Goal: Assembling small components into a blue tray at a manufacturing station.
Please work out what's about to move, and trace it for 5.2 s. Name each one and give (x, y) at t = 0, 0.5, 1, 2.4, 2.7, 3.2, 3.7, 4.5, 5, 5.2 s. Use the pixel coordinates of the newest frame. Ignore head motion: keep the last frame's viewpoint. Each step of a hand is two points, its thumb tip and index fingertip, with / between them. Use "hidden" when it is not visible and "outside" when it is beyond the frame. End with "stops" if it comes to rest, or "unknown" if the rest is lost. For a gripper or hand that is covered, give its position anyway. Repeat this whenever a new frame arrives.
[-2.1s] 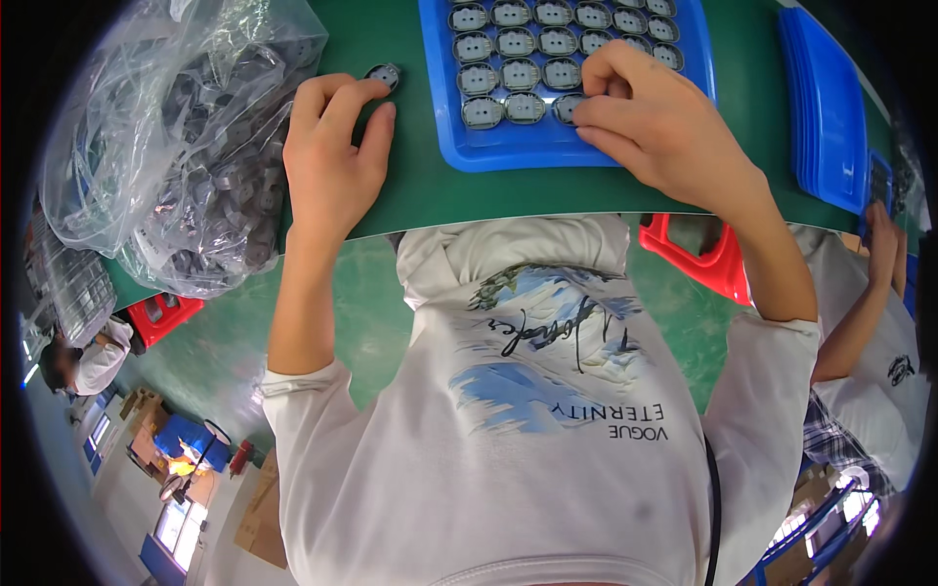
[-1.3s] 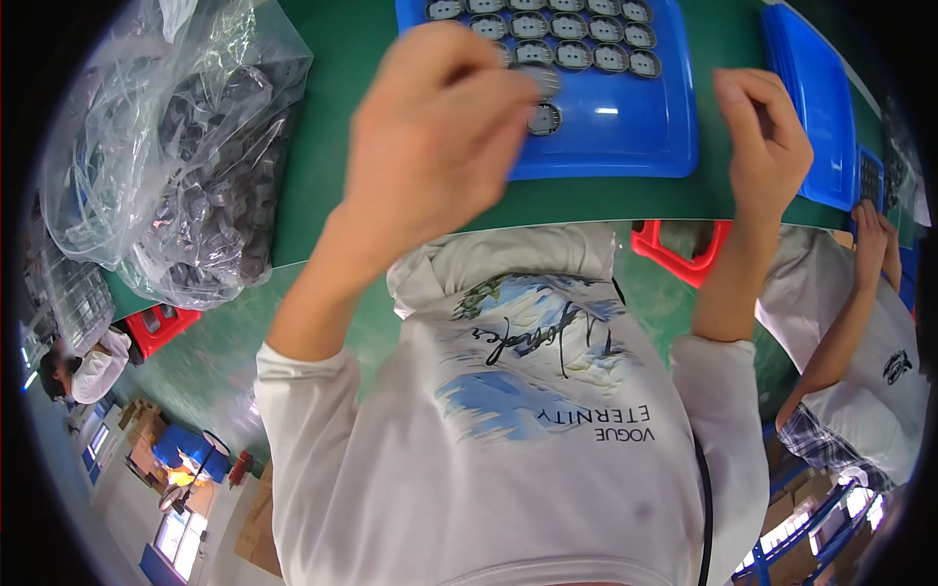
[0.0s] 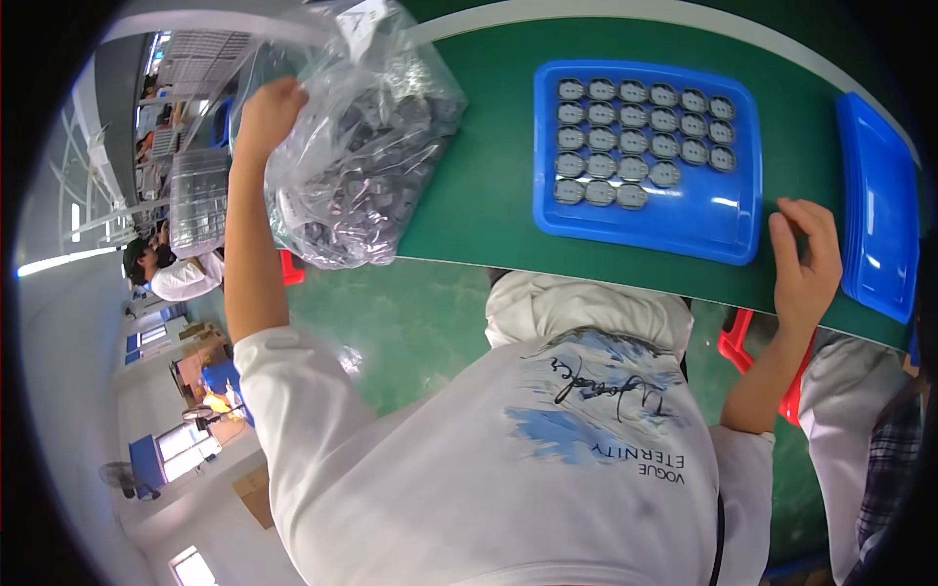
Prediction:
handful of gray components: hidden hidden hidden (339, 126) (277, 158) (658, 230) (687, 281) hidden hidden hidden
small gray oval component: hidden hidden hidden hidden hidden hidden hidden (471, 136) (512, 167) (513, 167)
small gray oval component: hidden hidden hidden hidden hidden hidden hidden (831, 220) (789, 204) (784, 199)
left hand: (293, 98)/(288, 93) (296, 82)/(263, 78) (299, 122)/(318, 119) (344, 106)/(346, 100) (260, 166)/(268, 134) (632, 251)/(667, 191) (678, 336)/(730, 293) (495, 135)/(474, 124) (499, 178)/(513, 143) (486, 191)/(494, 149)
right hand: (780, 218)/(785, 203) (690, 184)/(690, 165) (680, 191)/(679, 176) (819, 177)/(813, 172) (833, 183)/(826, 171) (707, 162)/(626, 126) (733, 189)/(678, 149) (819, 199)/(816, 184) (783, 226)/(786, 178) (788, 237)/(799, 200)

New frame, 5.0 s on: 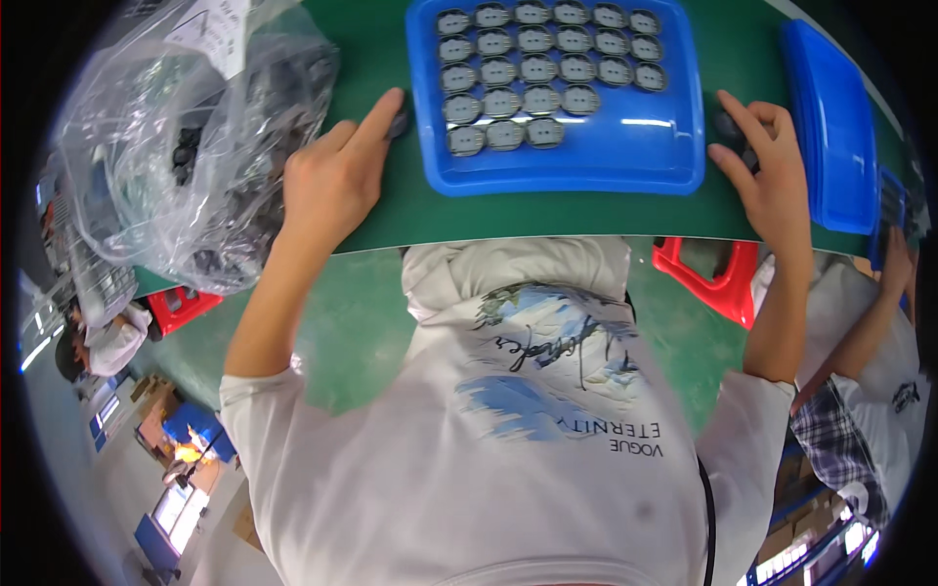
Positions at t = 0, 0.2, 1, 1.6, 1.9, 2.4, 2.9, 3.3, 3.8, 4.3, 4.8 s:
small gray oval component: (397, 123) (399, 123) (391, 129) (600, 136) (598, 141) hidden hidden hidden hidden (582, 133) (582, 133)
small gray oval component: (728, 125) (724, 120) (734, 128) (734, 140) (723, 129) hidden hidden hidden hidden (620, 107) (623, 109)
left hand: (385, 139)/(394, 96) (372, 157)/(372, 107) (394, 150)/(393, 136) (590, 151)/(576, 147) (590, 159)/(580, 150) (573, 157)/(563, 147) (593, 162)/(584, 150) (591, 152)/(582, 140) (579, 155)/(570, 143) (459, 125)/(452, 121) (408, 143)/(413, 145)
right hand: (723, 147)/(723, 98) (731, 159)/(741, 121) (731, 142)/(737, 133) (734, 158)/(741, 148) (721, 154)/(727, 142) (628, 136)/(634, 119) (649, 135)/(652, 130) (649, 130)/(654, 125) (641, 131)/(645, 122) (637, 124)/(639, 115) (636, 129)/(640, 113)

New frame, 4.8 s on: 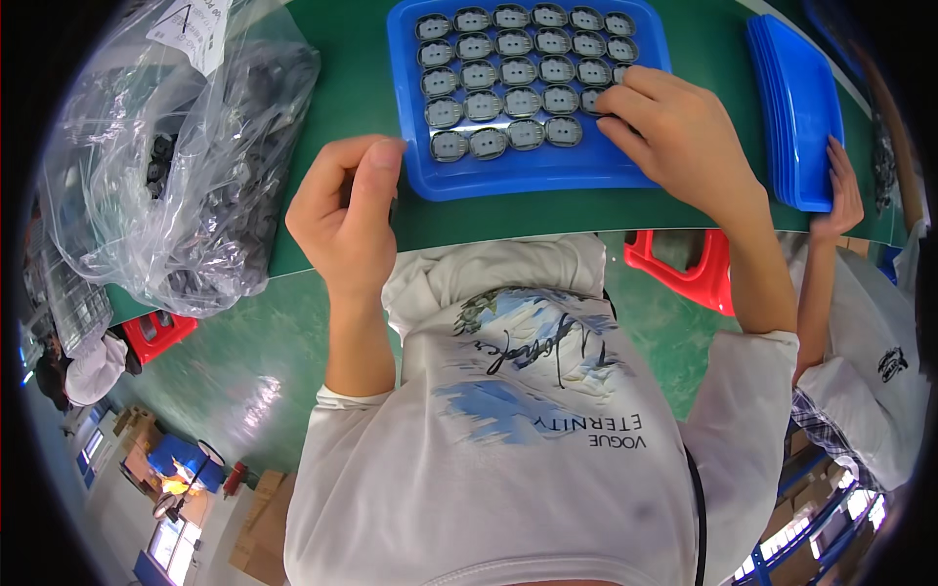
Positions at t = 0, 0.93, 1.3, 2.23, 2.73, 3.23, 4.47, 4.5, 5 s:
small gray oval component: hidden (489, 168) (527, 146) (648, 139) (606, 134) (590, 125) hidden hidden (596, 124)
small gray oval component: hidden hidden hidden hidden hidden hidden (700, 117) (701, 117) (650, 111)
left hand: (386, 143)/(390, 147) (485, 208)/(473, 171) (521, 165)/(515, 138) (476, 136)/(462, 97) (534, 150)/(530, 58) (503, 163)/(503, 53) (581, 141)/(587, 131) (580, 140)/(588, 131) (486, 96)/(476, 85)
right hand: (608, 120)/(611, 104) (501, 182)/(512, 176) (553, 151)/(555, 137) (655, 167)/(667, 159) (620, 150)/(626, 139) (609, 146)/(613, 135) (697, 138)/(702, 101) (698, 137)/(702, 104) (649, 130)/(653, 122)

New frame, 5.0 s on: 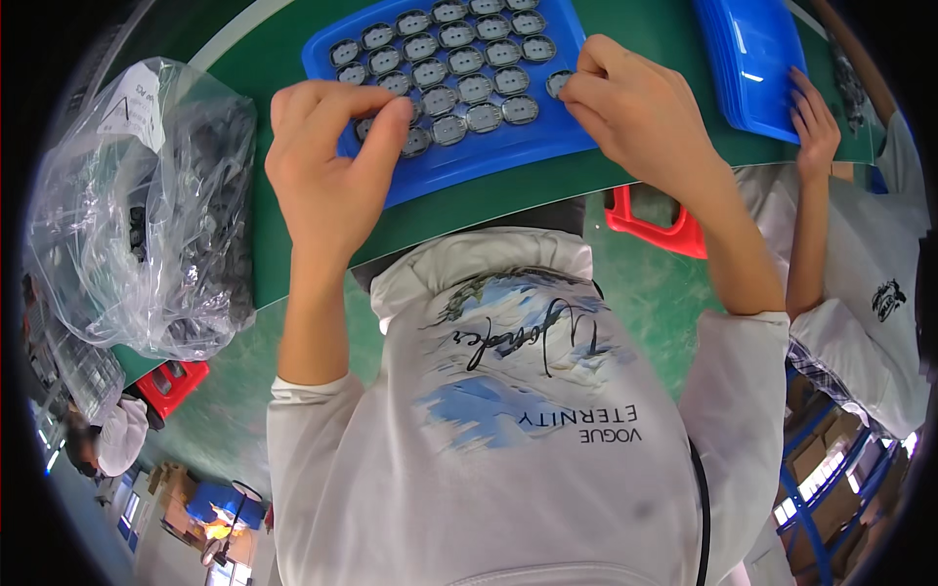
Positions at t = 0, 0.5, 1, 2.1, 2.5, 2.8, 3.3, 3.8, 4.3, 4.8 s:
blue plastic tray: (454, 91) (454, 91) (454, 91) (454, 91) (454, 91) (454, 91) (454, 91) (454, 91) (454, 91) (431, 93)
small gray oval component: (561, 85) (541, 77) stops
small gray oval component: hidden hidden hidden (602, 18) (602, 18) (609, 27) (608, 26) (562, 106) (559, 109) (529, 114)
left hand: (404, 112)/(392, 104) (357, 157)/(348, 156) (332, 162)/(327, 164) (325, 158)/(322, 161) (325, 158)/(322, 162) (328, 161)/(324, 164) (332, 159)/(330, 159) (334, 154)/(329, 155) (332, 156)/(329, 154) (278, 143)/(289, 109)
right hand: (576, 102)/(577, 93) (566, 91)/(567, 86) (600, 50)/(602, 33) (537, 119)/(538, 82) (602, 65)/(591, 24) (608, 41)/(610, 20) (621, 46)/(625, 33) (585, 121)/(584, 112) (581, 114)/(573, 102) (556, 81)/(558, 39)

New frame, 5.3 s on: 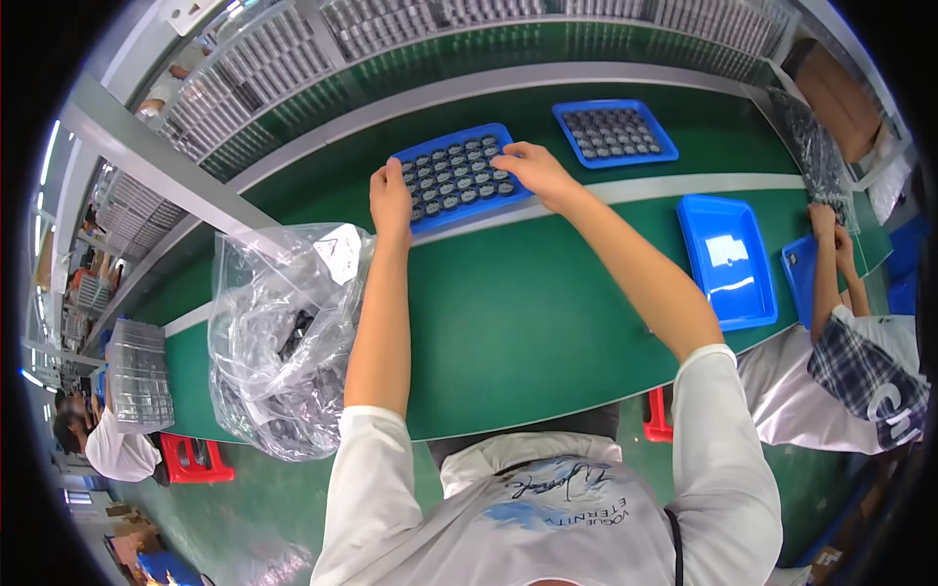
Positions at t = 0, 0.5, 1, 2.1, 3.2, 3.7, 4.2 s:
blue plastic tray: (457, 177) (438, 169) stops
blue plastic tray: (728, 261) (728, 261) (726, 248) (508, 343) (517, 331) stops
clear plastic bag of components: (287, 340) (287, 340) (287, 340) (287, 340) (287, 340) (314, 354) (321, 354)
small gray oval component: hidden (654, 324) (654, 324) hidden (480, 308) (458, 303) (455, 306)
left hand: (391, 159)/(395, 166) (431, 167)/(423, 163) (572, 356)/(568, 347) (503, 386)/(490, 354) (335, 361)/(326, 341) (302, 351)/(288, 339) (321, 338)/(312, 308)
right hand: (491, 162)/(500, 153) (696, 186)/(708, 171) (756, 229)/(763, 222) (647, 312)/(663, 288) (494, 314)/(481, 296) (474, 311)/(471, 303) (478, 319)/(463, 302)

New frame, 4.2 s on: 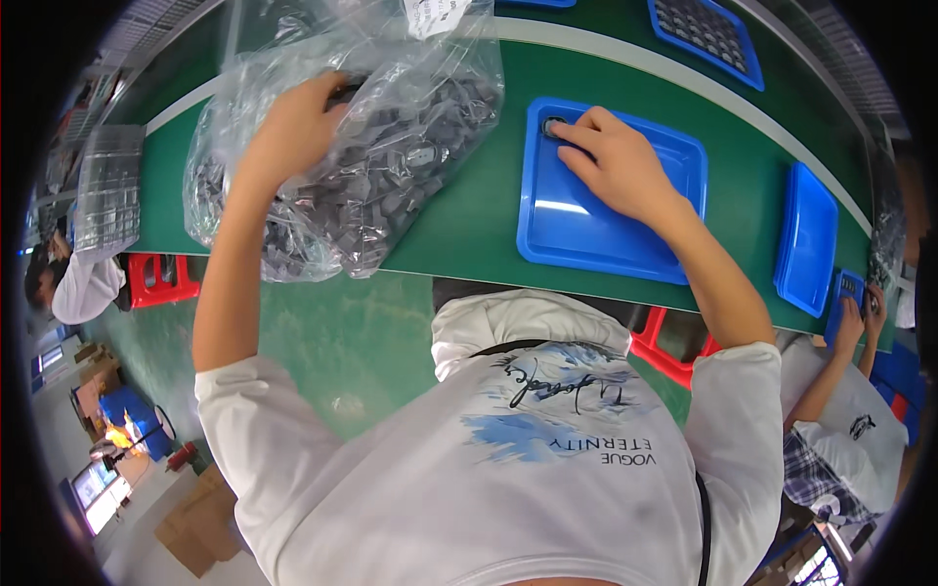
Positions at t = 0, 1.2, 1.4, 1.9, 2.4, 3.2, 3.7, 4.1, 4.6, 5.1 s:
clear plastic bag of components: (344, 139) (365, 116) (366, 113) (299, 122) (305, 111) stops
handful of gray components: hidden (443, 68) (440, 64) (281, 99) (445, 79) (639, 213) stops
small gray oval component: hidden hidden hidden hidden hidden hidden (587, 163) (553, 137) (573, 158) (570, 159)
small gray oval component: hidden hidden hidden hidden hidden hidden (614, 165) (620, 156) (627, 146) (628, 132)
left hand: (354, 117)/(351, 79) (494, 99)/(475, 45) (487, 85)/(475, 46) (293, 98)/(296, 82) (445, 100)/(458, 46) (589, 193)/(634, 167) (555, 168)/(590, 159) (534, 152)/(545, 134) (559, 169)/(571, 151) (561, 168)/(570, 155)
right hand: (569, 154)/(557, 128) (660, 123)/(662, 111) (660, 124)/(662, 114) (657, 125)/(658, 112) (660, 126)/(659, 112) (665, 206)/(654, 173) (667, 180)/(653, 157) (582, 158)/(591, 144) (626, 157)/(627, 142) (627, 140)/(628, 117)

